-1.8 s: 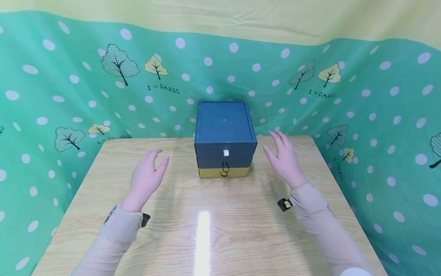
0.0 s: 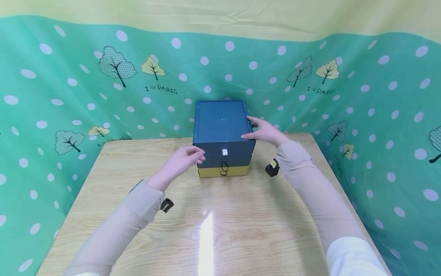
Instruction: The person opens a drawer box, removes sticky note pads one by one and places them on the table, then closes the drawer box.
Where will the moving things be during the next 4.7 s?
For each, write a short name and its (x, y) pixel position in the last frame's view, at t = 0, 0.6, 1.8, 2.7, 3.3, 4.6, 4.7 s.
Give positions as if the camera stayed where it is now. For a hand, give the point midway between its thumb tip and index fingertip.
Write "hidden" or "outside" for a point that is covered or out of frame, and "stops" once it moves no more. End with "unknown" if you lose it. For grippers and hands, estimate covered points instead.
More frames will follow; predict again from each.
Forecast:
dark blue drawer with white pull tab: (224, 150) (224, 150) (224, 148) (225, 149) (225, 153) (226, 161) (226, 162)
left hand: (200, 153) (216, 154) (225, 152) (226, 153) (226, 159) (227, 168) (227, 169)

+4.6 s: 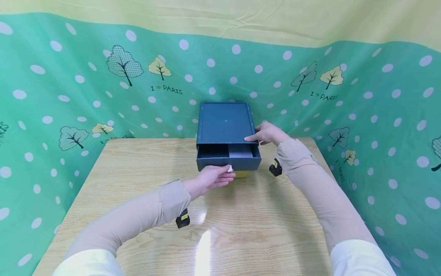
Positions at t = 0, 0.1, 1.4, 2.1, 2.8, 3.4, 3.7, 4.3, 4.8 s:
dark blue drawer with white pull tab: (229, 163) (229, 163) (229, 170) (229, 174) (229, 180) (230, 183) (230, 185) stops
left hand: (229, 169) (229, 170) (230, 177) (230, 183) (230, 189) (231, 193) (231, 195) (232, 198) (232, 199)

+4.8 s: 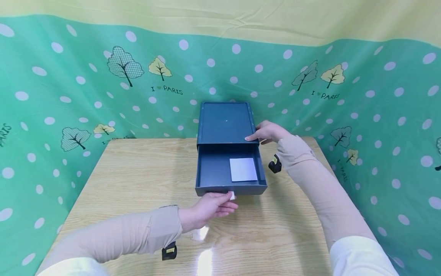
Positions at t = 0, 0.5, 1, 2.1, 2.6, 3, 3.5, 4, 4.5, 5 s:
pale square sticky note pad: (243, 169) (243, 169) (243, 169) (243, 169) (249, 169) (249, 169) (251, 167) stops
left hand: (232, 199) (231, 208) (234, 178) (235, 156) (237, 156) (237, 154) (237, 153) (237, 161) (238, 161) (242, 160)

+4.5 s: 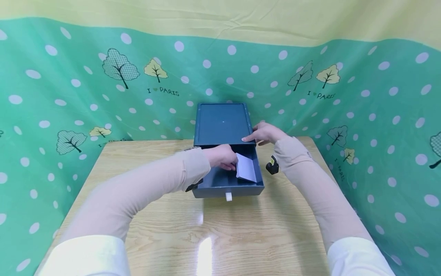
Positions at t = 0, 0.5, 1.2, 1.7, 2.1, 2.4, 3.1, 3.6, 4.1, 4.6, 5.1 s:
pale square sticky note pad: (246, 168) (247, 168) (245, 166) (243, 165) (242, 167) (241, 160) (229, 147) (204, 132) (186, 133) (182, 140) (179, 146)
left hand: (235, 162) (239, 161) (234, 161) (232, 160) (230, 164) (225, 158) (212, 144) (187, 132) (172, 133) (167, 140) (165, 147)

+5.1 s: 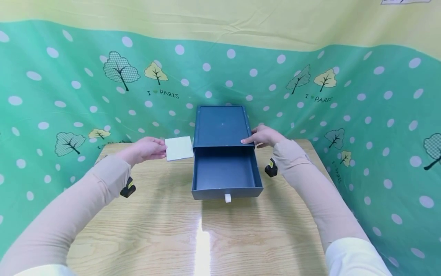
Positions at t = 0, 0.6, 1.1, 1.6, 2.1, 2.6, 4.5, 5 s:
pale square sticky note pad: (179, 148) (176, 155) (172, 159) (169, 162) (169, 163) (168, 165) (165, 171) (165, 172)
left hand: (164, 149) (161, 155) (157, 158) (154, 161) (153, 162) (153, 163) (150, 171) unknown

